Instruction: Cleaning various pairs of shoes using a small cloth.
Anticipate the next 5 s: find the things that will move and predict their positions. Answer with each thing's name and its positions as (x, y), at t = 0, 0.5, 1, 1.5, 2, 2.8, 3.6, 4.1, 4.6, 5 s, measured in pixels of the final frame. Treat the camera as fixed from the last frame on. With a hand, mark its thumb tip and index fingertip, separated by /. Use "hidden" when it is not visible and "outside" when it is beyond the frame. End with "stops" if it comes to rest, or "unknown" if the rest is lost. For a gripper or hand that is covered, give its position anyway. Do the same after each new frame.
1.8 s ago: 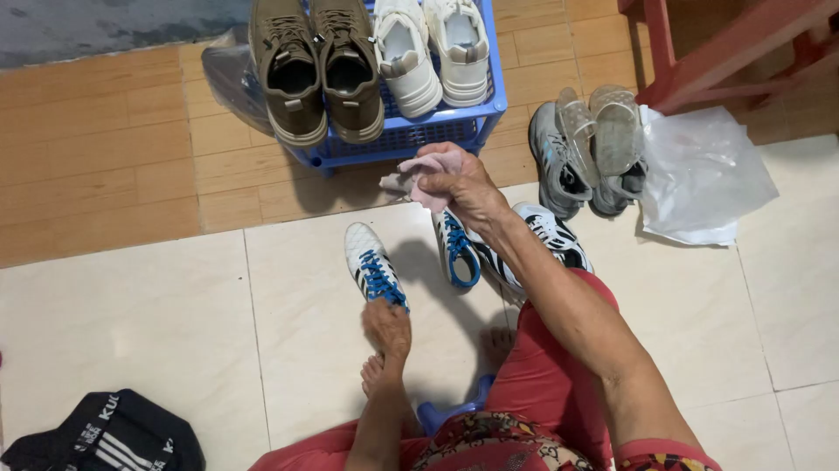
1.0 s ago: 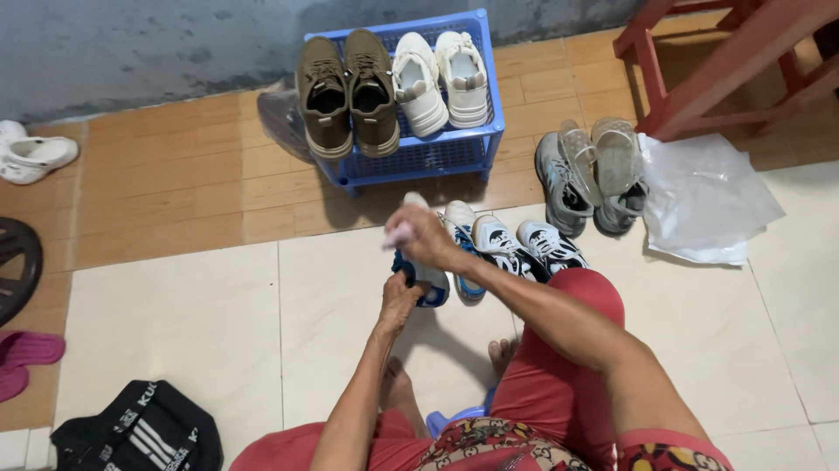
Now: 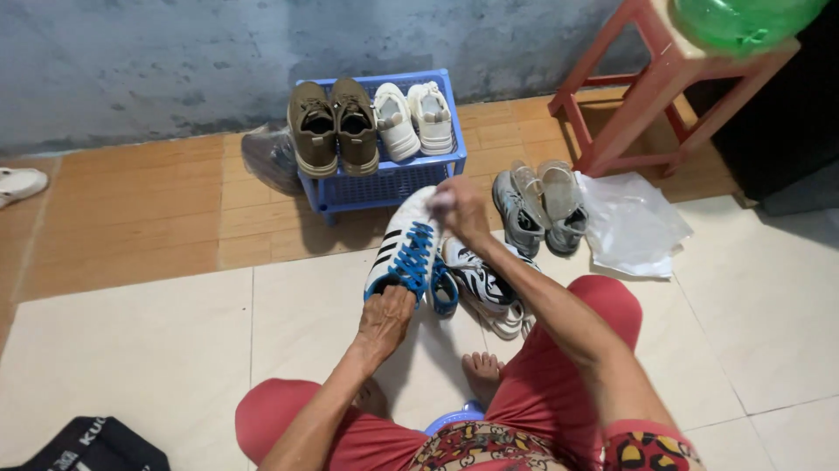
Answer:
small pink cloth: (440, 201) (358, 270) (410, 236) (362, 178) (387, 158) (423, 125) (398, 126) (392, 134) (367, 194) (402, 150)
white sneaker with blue laces: (405, 249) (426, 247) (370, 244) (333, 189) (334, 183) (336, 174) stops
white sneaker with blue laces: (442, 284) (442, 284) (442, 284) (442, 284) (442, 284) (434, 240) (380, 226) (370, 242) (381, 193) (382, 195)
left hand: (404, 306)/(407, 301) (412, 308)/(415, 297) (388, 277)/(384, 278) (359, 193)/(355, 199) (353, 207)/(352, 209) (433, 255)/(419, 226) (403, 252)/(390, 245) (373, 255)/(373, 249) (351, 176)/(388, 188) (373, 191)/(384, 187)
right hand: (434, 210)/(437, 197) (366, 280)/(352, 269) (417, 244)/(408, 244) (372, 183)/(359, 172) (384, 159)/(381, 159) (424, 126)/(429, 116) (398, 128)/(399, 116) (394, 132)/(395, 122) (375, 200)/(361, 188) (406, 151)/(404, 143)

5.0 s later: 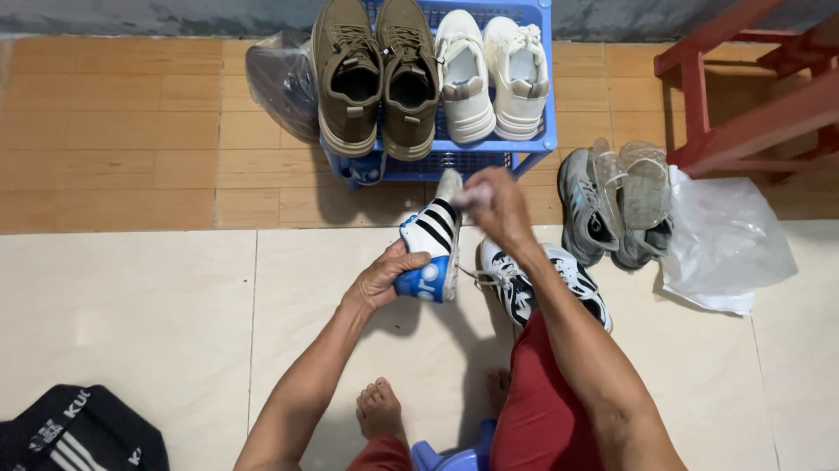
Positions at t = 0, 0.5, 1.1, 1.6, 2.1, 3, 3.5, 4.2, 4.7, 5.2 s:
small pink cloth: (473, 196) (438, 224) (414, 277) (394, 290) (485, 195) (506, 192) (572, 175) (575, 192) (538, 199) (464, 202)
white sneaker with blue laces: (433, 242) (423, 243) (465, 233) (476, 281) (419, 228) (407, 184) (409, 178) (411, 168) stops
white and black sneaker: (509, 281) (509, 281) (509, 281) (509, 281) (509, 281) (509, 281) (509, 281) (485, 274) (409, 240) (405, 247)
left hand: (427, 253)/(437, 233) (448, 285)/(447, 261) (439, 292)/(440, 280) (439, 314)/(448, 300) (425, 274)/(420, 269) (437, 177)/(432, 164) (428, 185)/(429, 170) (470, 267)/(484, 247) (417, 278)/(410, 257) (420, 284)/(413, 277)
right hand: (479, 199)/(477, 187) (443, 216)/(443, 196) (412, 283)/(406, 277) (409, 293)/(388, 284) (480, 207)/(479, 191) (502, 201)/(505, 186) (568, 174)/(576, 164) (576, 189)/(584, 178) (539, 198)/(543, 183) (468, 201)/(462, 196)

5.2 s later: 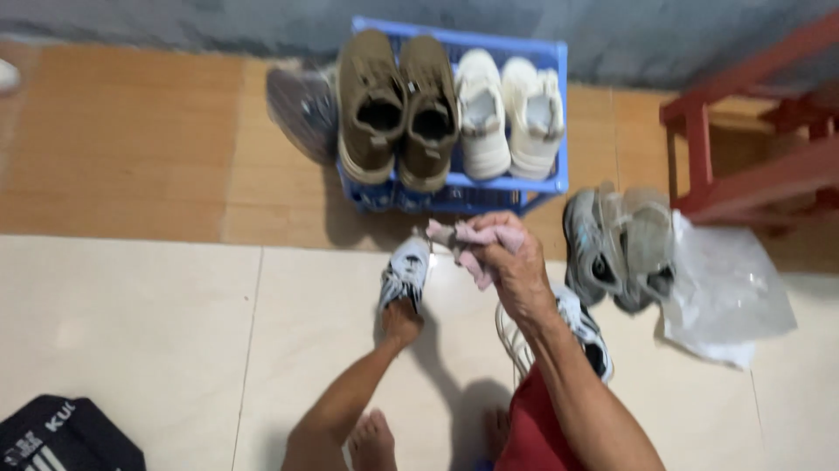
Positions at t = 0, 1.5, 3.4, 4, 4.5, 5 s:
small pink cloth: (472, 243) (450, 389) hidden (455, 377) (478, 444) (615, 403)
white and black sneaker: (406, 277) outside hidden (429, 411) (440, 355) (496, 296)
left hand: (419, 315)/(412, 307) (394, 378)/(425, 360) unknown
right hand: (476, 243)/(470, 237) (449, 383)/(450, 359) (473, 316)/(455, 304) (459, 373)/(453, 365) (486, 448)/(479, 425) (622, 392)/(625, 366)

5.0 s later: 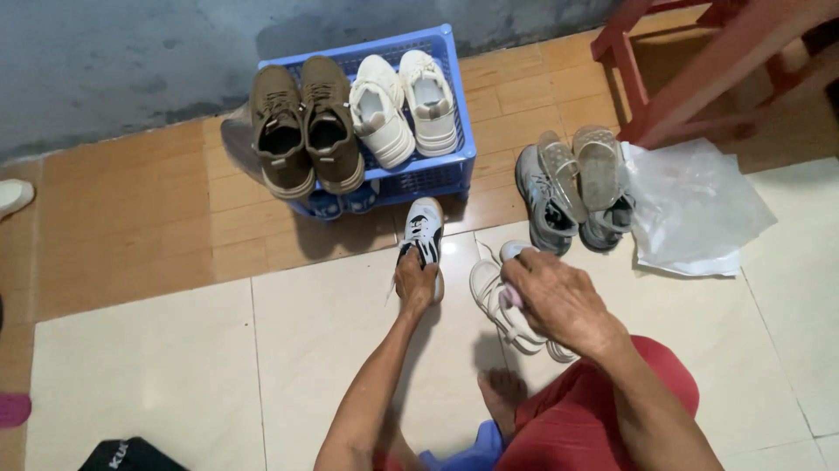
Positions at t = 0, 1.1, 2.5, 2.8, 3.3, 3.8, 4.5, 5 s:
small pink cloth: (513, 304) (505, 339) (514, 274) (515, 261) (486, 266) (457, 271) (448, 261) (438, 259)
white and black sneaker: (421, 246) (414, 176) stops
white and black sneaker: (516, 254) (516, 254) (532, 247) (479, 237) (414, 285) (422, 306) (428, 325) (421, 315)
left hand: (432, 266)/(420, 257) (429, 192)/(428, 187) (464, 370)/(463, 353) (494, 276)/(490, 261) (443, 335)/(424, 322) (417, 314)/(418, 318) (432, 349)/(430, 352) (435, 373)/(430, 371)
right hand: (517, 293)/(515, 271) (489, 299)/(495, 279) (494, 224)/(499, 202) (508, 234)/(506, 199) (487, 251)/(485, 216) (462, 271)/(457, 235) (435, 287)/(430, 273) (430, 276)/(424, 265)

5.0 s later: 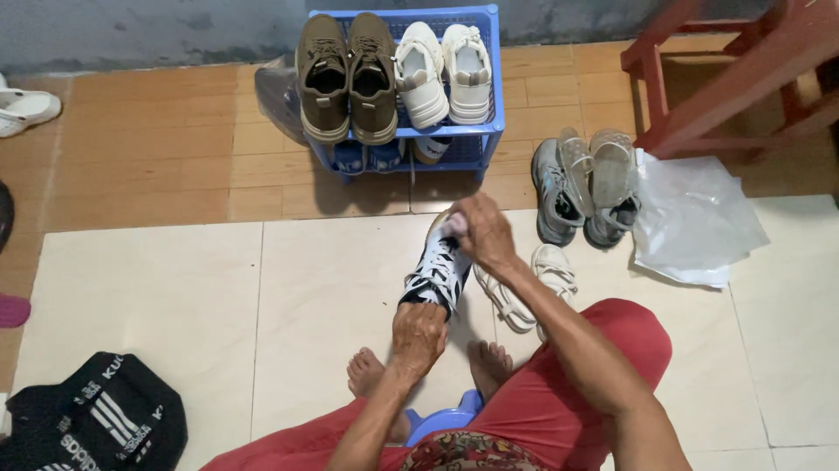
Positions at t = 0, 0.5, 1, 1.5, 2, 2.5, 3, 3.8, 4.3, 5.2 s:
small pink cloth: (455, 225) (440, 268) (435, 277) (430, 286) (426, 294) (426, 294) (426, 294) (426, 294) (426, 294) (435, 276)
white and black sneaker: (438, 268) (463, 299) (399, 246) (398, 233) (409, 215) (456, 204) (471, 221) (484, 174) (478, 159) (466, 150)
left hand: (444, 325)/(440, 322) (456, 337)/(457, 333) (421, 267)/(410, 271) (424, 258)/(422, 257) (423, 255)/(423, 242) (463, 238)/(465, 228) (447, 163)/(448, 157) (431, 156)/(425, 162) (437, 158)/(431, 165) (439, 268)/(440, 260)
right hand: (453, 230)/(451, 218) (443, 276)/(439, 266) (459, 287)/(461, 275) (436, 253)/(433, 249) (427, 231)/(436, 232) (474, 225)/(478, 218) (460, 266)/(466, 248) (478, 186)/(489, 178) (471, 151)/(474, 140) (464, 294)/(458, 280)

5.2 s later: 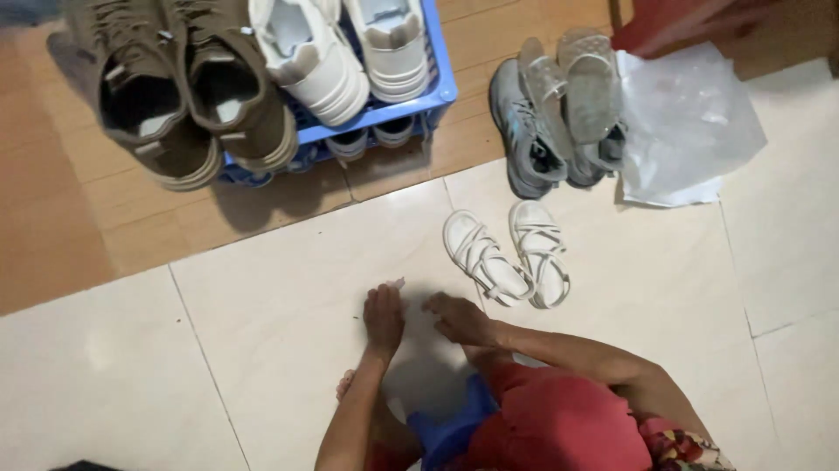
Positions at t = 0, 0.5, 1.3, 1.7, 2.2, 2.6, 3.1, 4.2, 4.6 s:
small pink cloth: (395, 287) (444, 278) (418, 299) (453, 256) (446, 140) (410, 149) (414, 144) (344, 234) (360, 243)
left hand: (399, 297)/(398, 288) (400, 303)/(400, 301) (396, 293)/(411, 287) (361, 282)/(368, 269) (140, 207)/(149, 191) (142, 191)/(140, 174) (158, 197)/(154, 183) (316, 222)/(329, 218) (342, 230)/(340, 217)
right hand: (436, 327)/(425, 312) (446, 280)/(442, 267) (437, 344)/(424, 336) (467, 302)/(452, 288) (433, 172)/(447, 152) (411, 157)/(405, 128) (419, 152)/(405, 128) (340, 285)/(326, 281) (351, 302)/(324, 281)

